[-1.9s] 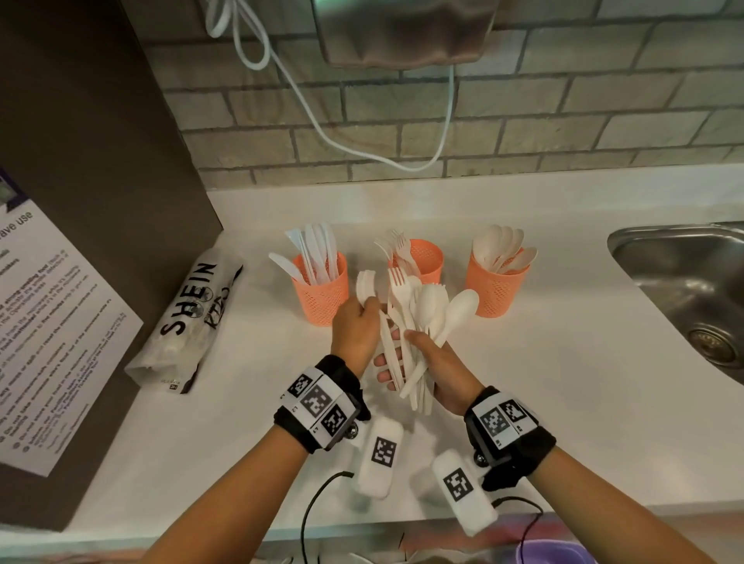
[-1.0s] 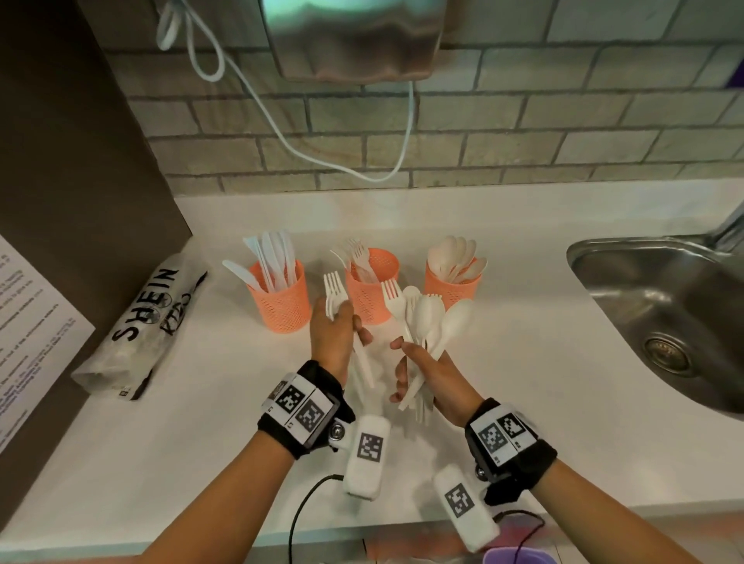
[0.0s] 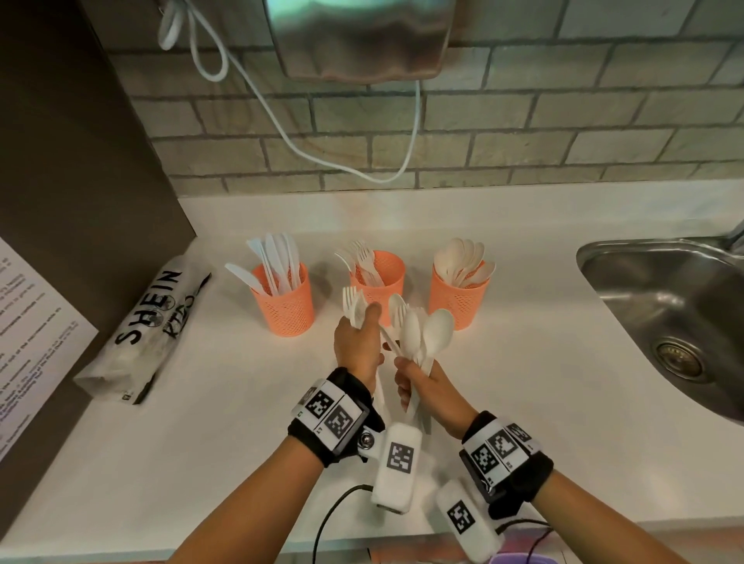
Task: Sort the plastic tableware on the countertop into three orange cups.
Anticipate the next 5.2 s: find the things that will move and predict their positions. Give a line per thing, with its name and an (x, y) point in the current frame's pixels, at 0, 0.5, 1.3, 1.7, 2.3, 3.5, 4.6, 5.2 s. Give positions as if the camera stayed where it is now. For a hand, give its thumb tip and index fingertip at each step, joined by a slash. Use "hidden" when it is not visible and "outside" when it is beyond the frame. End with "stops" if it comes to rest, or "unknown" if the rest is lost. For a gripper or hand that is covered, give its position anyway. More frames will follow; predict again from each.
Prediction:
bunch of white plastic spoons: (421, 352) (421, 349) (423, 344) (418, 347) (406, 352) (430, 352) (473, 344) (458, 306)
bunch of white plastic forks: (362, 330) (322, 307) (351, 328) (351, 334) (343, 307) (347, 273) (383, 259) (383, 259)
left hand: (374, 305)/(374, 312) (340, 287)/(343, 290) (369, 304)/(382, 312) (373, 319)/(375, 326) (384, 303)/(384, 311) (358, 245)/(367, 266) (392, 246)/(379, 219) (418, 356)/(432, 361)
right hand: (395, 358)/(394, 378) (400, 349)/(379, 339) (400, 335)/(388, 344) (391, 347)/(376, 352) (382, 351)/(364, 371) (417, 332)/(410, 363) (472, 311)/(439, 340) (453, 285)/(440, 307)

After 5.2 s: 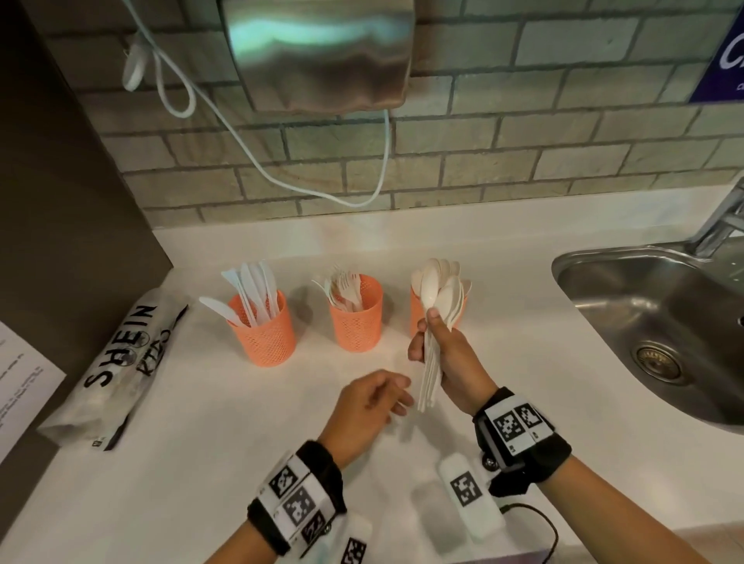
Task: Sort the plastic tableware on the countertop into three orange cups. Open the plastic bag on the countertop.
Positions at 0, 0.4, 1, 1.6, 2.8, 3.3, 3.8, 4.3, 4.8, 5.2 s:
bunch of white plastic spoons: (435, 328) (462, 265) (453, 250) (437, 274) hidden hidden hidden hidden hidden hidden
clear SHEIN zip bag: (117, 366) (117, 366) (117, 366) (117, 366) (115, 368) (132, 370) (256, 430) (317, 428) (335, 430) (336, 406)
left hand: (398, 381)/(413, 385) (364, 501)/(368, 480) (349, 520)/(347, 480) (348, 521)/(346, 481) outside/(148, 548) outside/(144, 543) (149, 563)/(161, 534) (215, 528)/(216, 504) (251, 407)/(260, 402) (216, 340)/(237, 337)
right hand: (429, 307)/(417, 330) (431, 257)/(444, 276) (427, 247)/(438, 260) (420, 261)/(434, 240) (75, 360)/(161, 352) (104, 402)/(150, 381) (280, 463)/(282, 409) (349, 453)/(350, 395) (399, 398)/(398, 376) (426, 307)/(419, 307)

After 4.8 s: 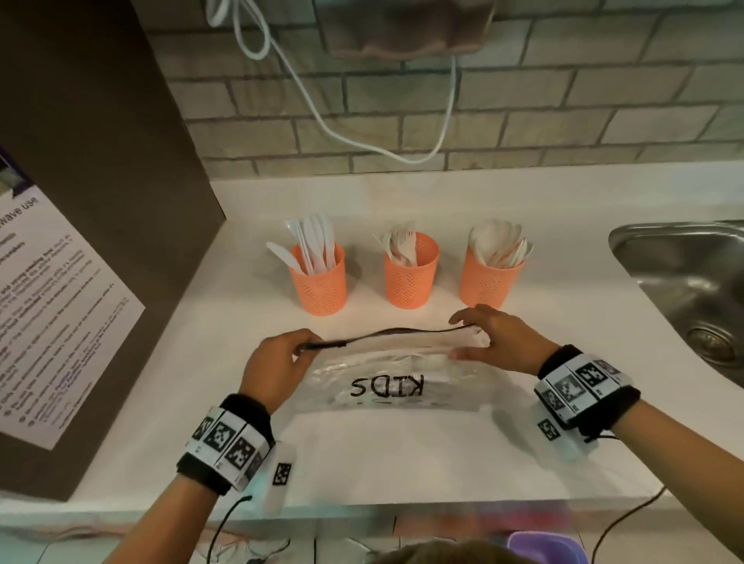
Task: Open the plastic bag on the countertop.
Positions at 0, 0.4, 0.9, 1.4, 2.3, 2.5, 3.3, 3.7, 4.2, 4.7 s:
clear SHEIN zip bag: (393, 374) (406, 348) (416, 302) (402, 296) (417, 286) (425, 289) (423, 302) (420, 314) (394, 329) (434, 348)
bunch of mixed white plastic cutlery: hidden (404, 398) (408, 382) (392, 371) (402, 362) (408, 363) (406, 366) hidden hidden hidden
left hand: (315, 348)/(322, 344) (291, 280)/(314, 278) (281, 196)/(306, 204) (321, 197)/(331, 194) (289, 176)/(300, 175) (309, 171)/(314, 184) (338, 236)/(352, 224) (328, 306)/(330, 273) (321, 258)/(331, 249) (391, 351)/(380, 368)
right hand: (455, 351)/(452, 331) (496, 261)/(488, 261) (553, 180)/(545, 182) (437, 199)/(439, 175) (569, 188)/(571, 184) (560, 201)/(561, 194) (548, 230)/(570, 218) (539, 257)/(544, 226) (465, 356)/(451, 342) (571, 277)/(545, 274)

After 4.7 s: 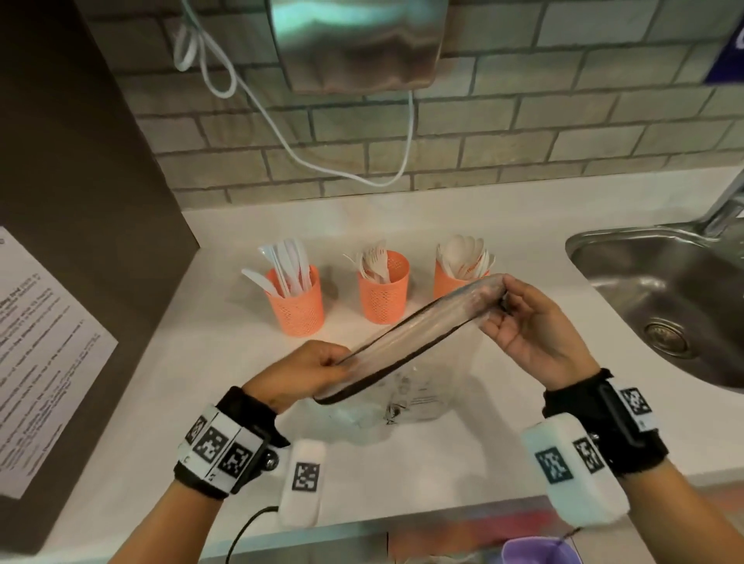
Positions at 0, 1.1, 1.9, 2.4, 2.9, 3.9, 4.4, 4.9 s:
clear SHEIN zip bag: (405, 358) (404, 380) (405, 392) (394, 382) (389, 390) (396, 389) (402, 389) (411, 379)
left hand: (368, 365)/(358, 383) (373, 399)/(346, 422) (345, 395)/(362, 396) (332, 362)/(337, 359) (347, 384)/(374, 359) (388, 388)/(391, 350) (432, 338)/(443, 324) (359, 356)/(336, 377)
right hand: (519, 284)/(500, 283) (479, 323)/(464, 315) (479, 336)/(442, 344) (454, 370)/(446, 350) (437, 414)/(429, 389) (427, 396)/(403, 348) (459, 453)/(446, 456) (473, 410)/(429, 388)

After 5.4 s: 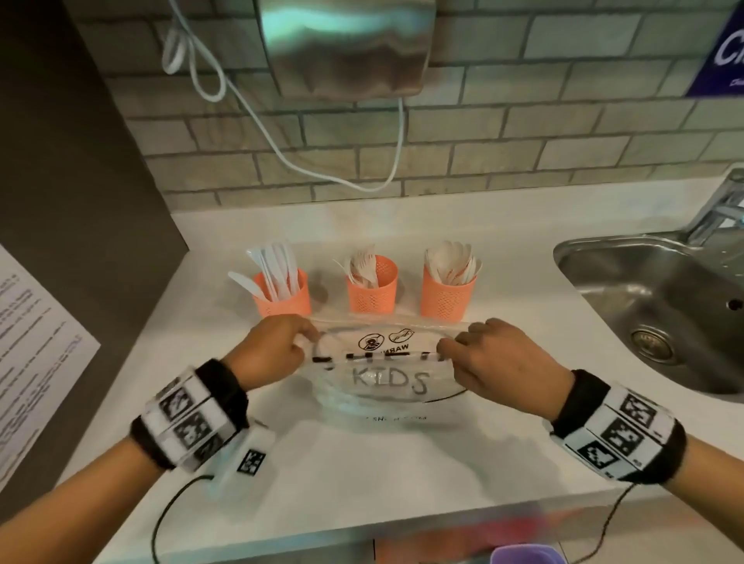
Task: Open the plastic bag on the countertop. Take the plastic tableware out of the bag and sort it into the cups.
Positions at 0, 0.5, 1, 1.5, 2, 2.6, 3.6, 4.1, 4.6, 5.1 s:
clear SHEIN zip bag: (387, 374) (371, 384) (372, 391) (378, 388) (368, 393) (355, 395) (357, 394) (362, 393) (358, 401) (355, 402)
bunch of mixed white plastic cutlery: (368, 379) (368, 379) (368, 379) (368, 379) (341, 378) (319, 378) (321, 367) (319, 359) (321, 373) (317, 379)
left hand: (289, 347)/(318, 336) (330, 397)/(349, 386) (349, 436)/(349, 349) (348, 459)/(319, 444) (290, 440)/(308, 424) (289, 444)/(303, 428) (252, 433)/(285, 412) (251, 428)/(282, 416) (276, 452)/(301, 436) (275, 461)/(293, 441)
right hand: (463, 363)/(460, 367) (391, 378)/(397, 383) (394, 390)/(384, 344) (386, 403)/(383, 343) (373, 382)/(366, 368) (351, 392)/(336, 370) (358, 387)/(362, 395) (371, 396)/(341, 362) (355, 405)/(349, 375) (353, 408)/(351, 379)

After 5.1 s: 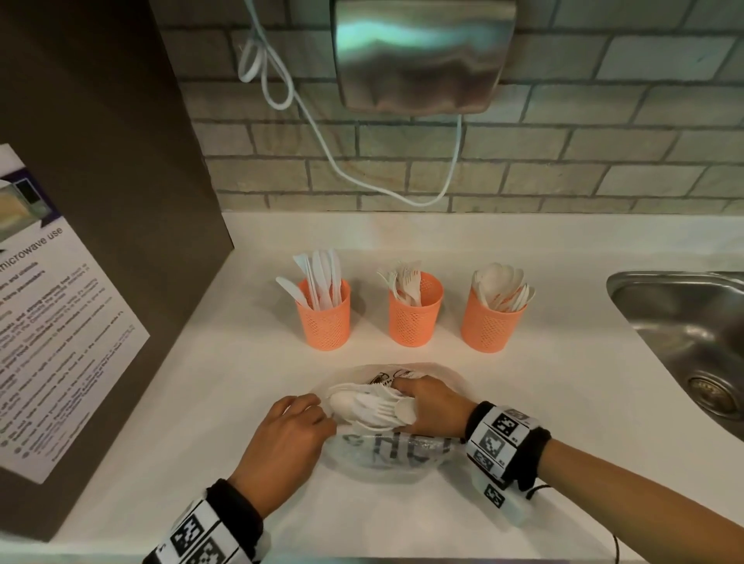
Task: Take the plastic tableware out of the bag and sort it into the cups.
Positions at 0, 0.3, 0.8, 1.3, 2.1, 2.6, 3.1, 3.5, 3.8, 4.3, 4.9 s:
clear SHEIN zip bag: (391, 423) (391, 424) (393, 418) (387, 421) (413, 411) stops
bunch of mixed white plastic cutlery: (374, 408) (375, 402) (392, 379) (411, 340) (454, 259) (444, 311) (457, 329) (451, 346) (449, 348) (457, 347) (457, 348)
white plastic knife: hidden hidden hidden hidden hidden hidden hidden (425, 334) (417, 339) (361, 306) (364, 297)
left hand: (306, 476)/(327, 458) (307, 468)/(323, 459) (315, 442)/(322, 434) (316, 434)/(319, 438) (382, 312)/(418, 321) (421, 331)/(444, 321) (404, 319)/(414, 315) (423, 314)/(417, 311) (409, 310)/(406, 311) (387, 292)/(399, 295) (388, 276)/(394, 288)
right hand: (388, 430)/(387, 399) (385, 419)/(386, 404) (394, 408)/(383, 367) (398, 386)/(395, 359) (409, 274)/(416, 265) (401, 333)/(413, 322) (431, 352)/(437, 350) (431, 374)/(424, 372) (432, 373)/(421, 370) (444, 385)/(434, 383) (452, 390)/(432, 379)

